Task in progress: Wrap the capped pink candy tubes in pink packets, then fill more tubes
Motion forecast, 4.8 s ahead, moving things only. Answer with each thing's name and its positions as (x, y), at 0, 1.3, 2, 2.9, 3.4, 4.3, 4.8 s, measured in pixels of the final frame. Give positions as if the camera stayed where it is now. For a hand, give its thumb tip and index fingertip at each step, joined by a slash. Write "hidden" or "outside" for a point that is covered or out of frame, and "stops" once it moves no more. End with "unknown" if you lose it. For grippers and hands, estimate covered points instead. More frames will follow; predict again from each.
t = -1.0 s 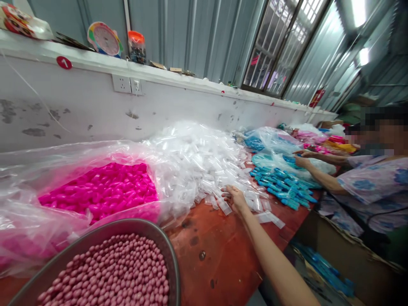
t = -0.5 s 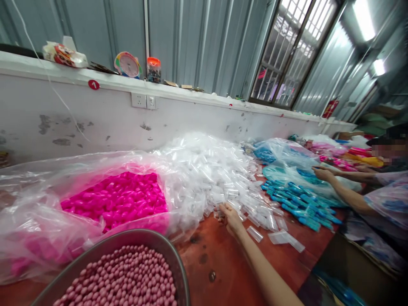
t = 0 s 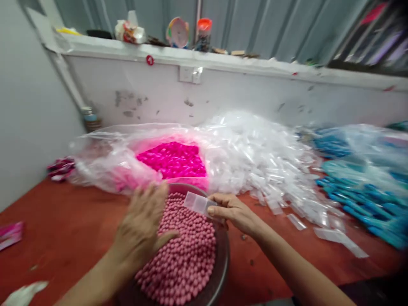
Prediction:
clear plastic candy tube: (193, 201) (155, 231) (143, 236) (146, 225) (148, 221) (148, 215) (150, 213)
clear plastic candy tube: (201, 205) (175, 222) (167, 224) (166, 213) (166, 208) (163, 212) (167, 217)
clear plastic candy tube: (208, 207) (177, 218) (173, 228) (168, 221) (166, 218) (165, 214) (170, 220)
right hand: (209, 210)/(208, 212) (162, 229)/(157, 212) (148, 254)/(137, 221) (168, 242)/(165, 245) (149, 236)/(146, 215) (153, 221)/(153, 193) (158, 212)/(149, 202)

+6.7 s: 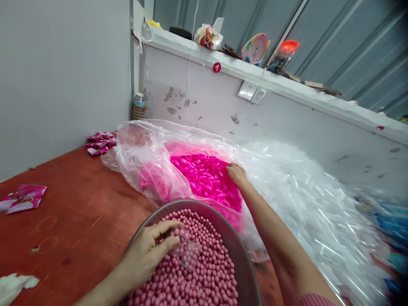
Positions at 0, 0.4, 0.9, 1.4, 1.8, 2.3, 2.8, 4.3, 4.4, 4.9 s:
clear plastic candy tube: (178, 236) (179, 234) (175, 225) (174, 232) (175, 235) (172, 236) (172, 243) (118, 213) (119, 217) (115, 209)
clear plastic candy tube: (187, 251) (187, 251) (187, 251) (187, 251) (187, 251) (187, 251) (187, 251) (179, 241) (179, 238) (179, 236)
pink tube cap: hidden hidden (210, 169) (184, 224) (184, 228) (185, 229) (183, 236) (130, 207) (130, 212) (127, 204)
left hand: (178, 237)/(184, 225) (176, 237)/(182, 224) (172, 226)/(178, 216) (175, 235)/(184, 221) (177, 236)/(186, 223) (174, 238)/(184, 223) (174, 244)/(185, 227) (121, 213)/(127, 206) (122, 214)/(125, 207) (177, 250)/(184, 234)
right hand: (225, 172)/(226, 169) (211, 164)/(211, 160) (208, 172)/(206, 170) (187, 237)/(173, 222) (188, 240)/(177, 224) (193, 226)/(184, 222) (178, 239)/(171, 233) (183, 244)/(177, 222) (180, 249)/(176, 225) (180, 248)/(179, 239)

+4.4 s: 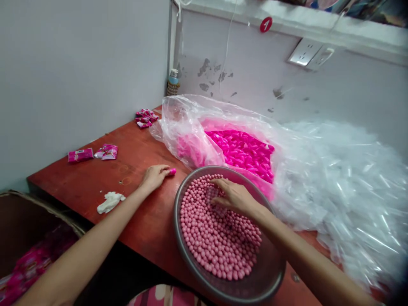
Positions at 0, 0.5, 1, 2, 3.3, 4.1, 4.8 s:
clear plastic candy tube: (212, 195) (215, 192) (221, 197) (213, 187) (211, 178) (214, 192) (213, 187)
pink tube cap: hidden hidden hidden hidden (223, 175) (221, 191) (223, 187)
left hand: (170, 169)/(171, 166) (217, 194)/(221, 187) (225, 195)/(230, 193) (218, 182)/(221, 179) (214, 175)/(218, 172) (217, 191)/(225, 186) (218, 186)/(226, 179)
right hand: (216, 199)/(212, 183) (217, 197)/(216, 192) (230, 203)/(225, 195) (251, 139)/(253, 141) (224, 180)/(220, 168) (226, 197)/(215, 180) (228, 182)/(218, 178)

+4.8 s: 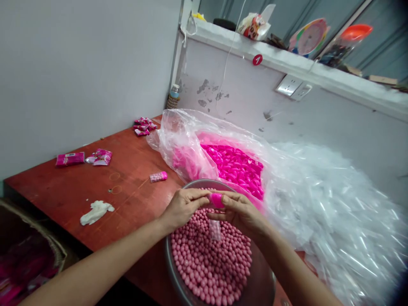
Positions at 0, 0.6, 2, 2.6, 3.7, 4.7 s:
clear plastic candy tube: (207, 201) (202, 197) (160, 178) stops
clear plastic candy tube: (215, 229) (215, 229) (214, 228) (217, 214) (213, 212) (204, 199)
pink tube cap: (217, 201) (211, 197) (167, 176) stops
left hand: (212, 200)/(220, 193) (211, 197)/(216, 190) (175, 176)/(176, 169) (216, 217)/(222, 215) (210, 217)/(218, 208) (202, 187)/(209, 190)
right hand: (222, 197)/(212, 192) (226, 191)/(213, 186) (216, 232)/(218, 220) (219, 222)/(218, 213) (222, 212)/(213, 203) (242, 161)/(241, 160)

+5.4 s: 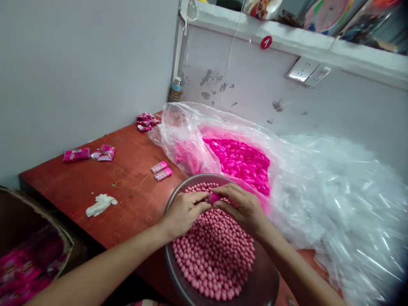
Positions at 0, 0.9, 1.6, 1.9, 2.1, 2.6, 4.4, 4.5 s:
clear plastic candy tube: (206, 201) (201, 199) (204, 210) (208, 209) (204, 203) (198, 203) (199, 188) (199, 188)
pink tube cap: (214, 198) (216, 195) (213, 209) (215, 206) (212, 200) (205, 196) (197, 179) (197, 179)
bunch of clear plastic tubes: hidden hidden hidden hidden hidden hidden (365, 299) outside
left hand: (212, 203)/(220, 201) (209, 197)/(215, 191) (209, 211)/(219, 205) (212, 208)/(220, 203) (207, 201)/(214, 198) (203, 202)/(207, 207) unknown
right hand: (218, 201)/(211, 192) (235, 203)/(229, 192) (217, 210)/(211, 204) (221, 206)/(213, 200) (205, 214)/(209, 191) (197, 212)/(206, 198) outside outside

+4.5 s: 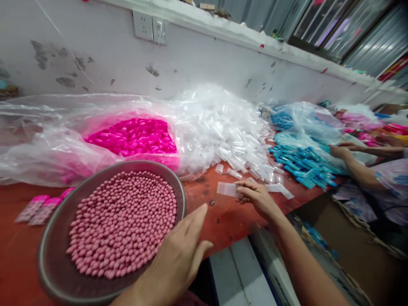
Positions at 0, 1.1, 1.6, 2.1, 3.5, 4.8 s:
bunch of clear plastic tubes: (228, 190) (227, 265) (219, 233) (226, 225) (220, 251) (105, 232)
left hand: (203, 242)/(208, 209) (242, 283)/(230, 254) (226, 235)/(226, 220) (226, 229)/(227, 218) (224, 256)/(205, 204) (47, 265)/(45, 234)
right hand: (237, 187)/(232, 185) (232, 259)/(232, 248) (256, 187)/(258, 180) (234, 223)/(225, 214) (240, 282)/(207, 223) (102, 251)/(90, 225)

